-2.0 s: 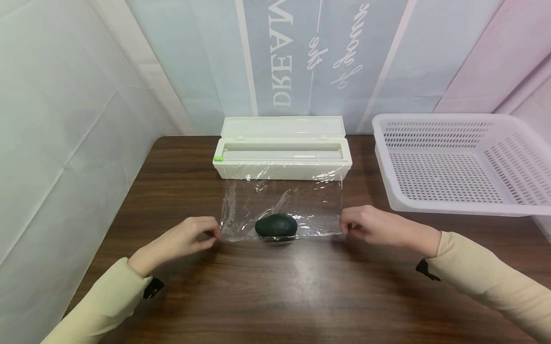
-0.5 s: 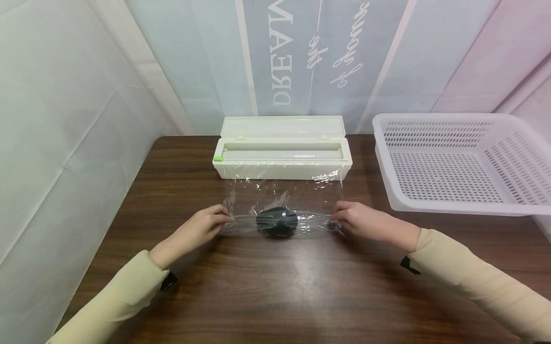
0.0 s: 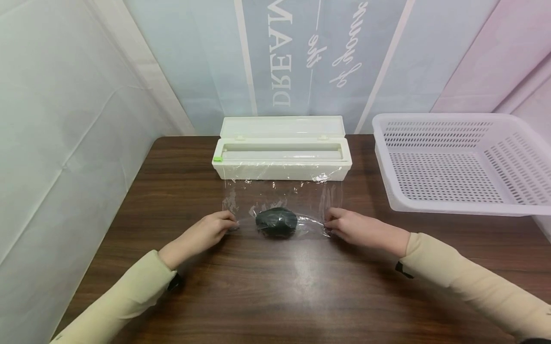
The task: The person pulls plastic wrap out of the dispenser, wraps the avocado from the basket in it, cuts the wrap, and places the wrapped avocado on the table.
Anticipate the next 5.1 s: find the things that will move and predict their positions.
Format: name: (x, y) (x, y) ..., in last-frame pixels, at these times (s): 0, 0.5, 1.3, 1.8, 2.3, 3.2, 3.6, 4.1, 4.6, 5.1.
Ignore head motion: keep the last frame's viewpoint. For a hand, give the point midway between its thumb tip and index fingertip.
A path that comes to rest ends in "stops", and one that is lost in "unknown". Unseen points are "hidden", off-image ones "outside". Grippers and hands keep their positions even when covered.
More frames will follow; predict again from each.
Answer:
left hand: (236, 229) (241, 233) (236, 228) (244, 222) (257, 222) (275, 230) (278, 228) (279, 230) (279, 228) (279, 224)
right hand: (334, 230) (333, 233) (334, 226) (320, 220) (301, 224) (287, 226) (287, 227) (288, 228) (289, 226) (291, 223)

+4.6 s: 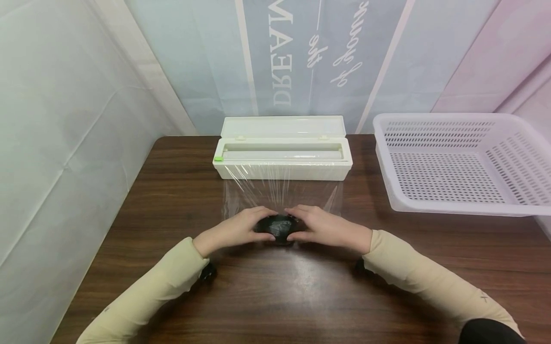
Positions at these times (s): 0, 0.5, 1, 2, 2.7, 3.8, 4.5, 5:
dark green avocado: (281, 227) (282, 224) (280, 224) (280, 223) (280, 217) (280, 209) (280, 206) (280, 204)
left hand: (280, 229) (280, 224) (281, 222) (279, 223) (281, 217) (282, 209) (283, 205) (281, 202)
right hand: (290, 226) (292, 223) (290, 225) (289, 221) (289, 216) (289, 208) stops

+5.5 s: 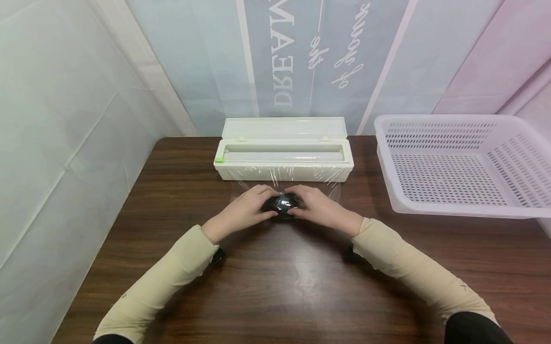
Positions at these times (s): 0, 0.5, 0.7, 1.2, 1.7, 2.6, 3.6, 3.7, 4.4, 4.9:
dark green avocado: (282, 204) (283, 203) (284, 202) (282, 199) (282, 197) (284, 192) (281, 196) (281, 196) (274, 202) (274, 202)
left hand: (282, 204) (283, 204) (284, 202) (284, 199) (284, 195) (284, 189) (282, 192) (282, 191) (269, 180) (251, 168)
right hand: (290, 203) (290, 201) (291, 199) (291, 195) (289, 196) (290, 190) (289, 187) (288, 185) (283, 168) (273, 159)

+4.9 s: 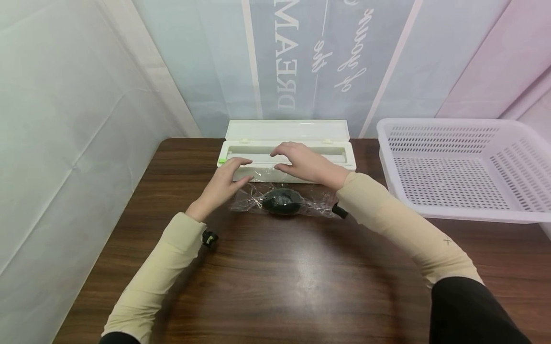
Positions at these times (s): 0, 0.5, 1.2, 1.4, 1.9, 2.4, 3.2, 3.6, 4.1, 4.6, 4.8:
left hand: (255, 169) (242, 162) (232, 158) stops
right hand: (276, 160) (261, 157) (243, 153) (238, 154) (228, 157) (224, 159) (223, 160) (226, 162) stops

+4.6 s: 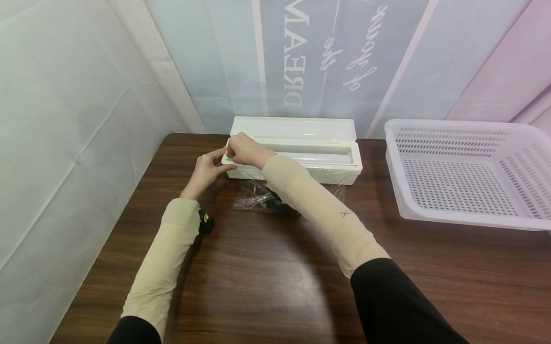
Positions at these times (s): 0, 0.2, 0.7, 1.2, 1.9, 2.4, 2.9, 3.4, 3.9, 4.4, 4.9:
green sliding cutter tab: (230, 159) (231, 159) (233, 159) (235, 158) (238, 159) (241, 158) (243, 158) (246, 159) (248, 158) (251, 159) (254, 160)
right hand: (233, 156) (234, 157) (235, 156) (238, 157) (242, 157) (244, 156) (247, 157) (250, 158) (252, 157) (255, 158) (257, 158)

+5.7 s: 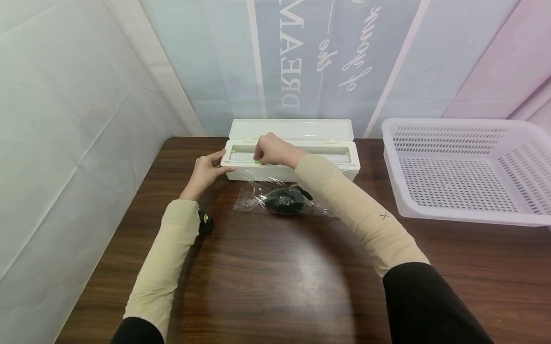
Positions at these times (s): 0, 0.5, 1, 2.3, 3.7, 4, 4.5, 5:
green sliding cutter tab: (257, 161) (261, 162) (264, 162) (270, 162) (280, 162) (282, 161) stops
right hand: (261, 160) (265, 159) (267, 160) (274, 160) (285, 160) (286, 160) (289, 160) (291, 160)

